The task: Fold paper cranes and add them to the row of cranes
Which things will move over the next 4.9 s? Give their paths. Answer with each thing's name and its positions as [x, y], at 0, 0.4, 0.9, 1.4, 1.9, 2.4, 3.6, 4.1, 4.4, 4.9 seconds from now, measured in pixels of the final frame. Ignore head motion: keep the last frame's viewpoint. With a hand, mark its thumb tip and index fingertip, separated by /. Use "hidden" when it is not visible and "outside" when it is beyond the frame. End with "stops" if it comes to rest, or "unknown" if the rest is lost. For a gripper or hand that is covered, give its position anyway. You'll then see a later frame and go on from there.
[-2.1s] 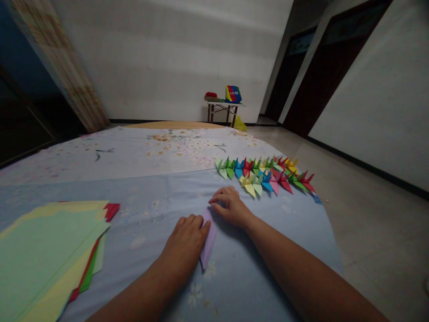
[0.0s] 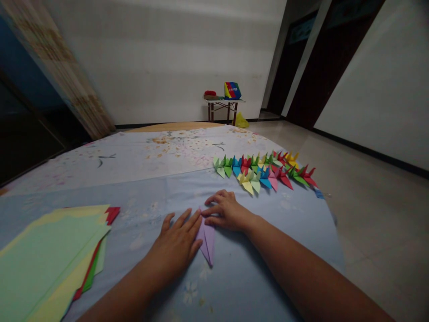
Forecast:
left hand: [199, 240]/[204, 221] [200, 239]/[203, 221] [199, 241]/[202, 220] [201, 241]/[203, 221] [200, 247]/[205, 230] [198, 249]/[205, 232] [207, 273]/[214, 245] [210, 274]/[214, 243] [208, 279]/[216, 245] [209, 279]/[217, 244]
right hand: [206, 224]/[201, 215] [205, 225]/[201, 216] [206, 225]/[202, 216] [205, 223]/[196, 210] [204, 220]/[197, 209] [205, 221]/[197, 209] [202, 215]/[197, 205] [203, 224]/[203, 199] stops

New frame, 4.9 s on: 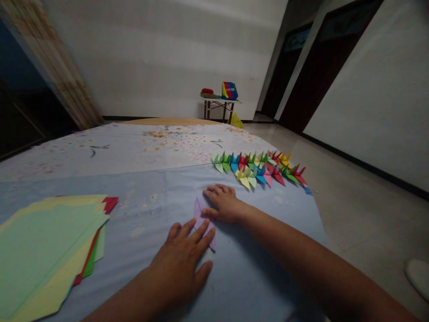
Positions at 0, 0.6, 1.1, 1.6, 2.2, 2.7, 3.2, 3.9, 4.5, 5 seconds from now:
purple folded paper: [204, 224] [205, 224] [205, 222] [205, 224] [203, 226] [189, 222] [189, 211] [190, 211] [194, 211] [189, 205]
left hand: [210, 262]/[218, 232] [208, 265]/[218, 232] [208, 268]/[218, 233] [207, 269]/[216, 233] [198, 226]/[201, 212] [194, 207]/[192, 199] [191, 205]/[185, 190] [192, 203]/[192, 195] [190, 214]/[190, 195] [184, 207]/[187, 193]
right hand: [203, 213]/[204, 191] [202, 214]/[202, 191] [200, 195]/[203, 177] [195, 199]/[200, 178] [205, 211]/[210, 213] [203, 206]/[191, 205] [207, 202]/[197, 194] [198, 208]/[195, 199] [196, 210]/[197, 198] [206, 207]/[195, 206]

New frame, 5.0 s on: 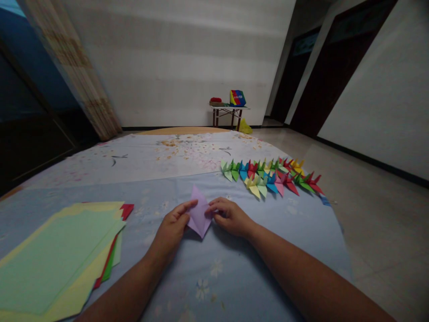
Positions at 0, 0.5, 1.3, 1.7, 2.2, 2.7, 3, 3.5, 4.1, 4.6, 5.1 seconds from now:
purple folded paper: [199, 214] [199, 214] [206, 215] [206, 217] [205, 216] [203, 218] [198, 218] [204, 222] [200, 219] stops
left hand: [194, 216]/[197, 202] [195, 214]/[197, 202] [201, 214]/[203, 204] [206, 219]/[208, 212] [200, 219]/[205, 206] [204, 211]/[200, 204] [201, 209]/[197, 204] [205, 214]/[201, 204] [201, 212]/[200, 203] [200, 211]/[198, 203] [204, 212]/[201, 202]
right hand: [216, 216]/[205, 215] [210, 219]/[207, 217] [213, 207]/[216, 212] [215, 203]/[217, 208] [214, 212]/[210, 212] [207, 215]/[204, 209] [215, 208]/[207, 205] [210, 211]/[209, 209] [216, 204]/[211, 202] [207, 217]/[204, 210] [207, 215]/[209, 214]

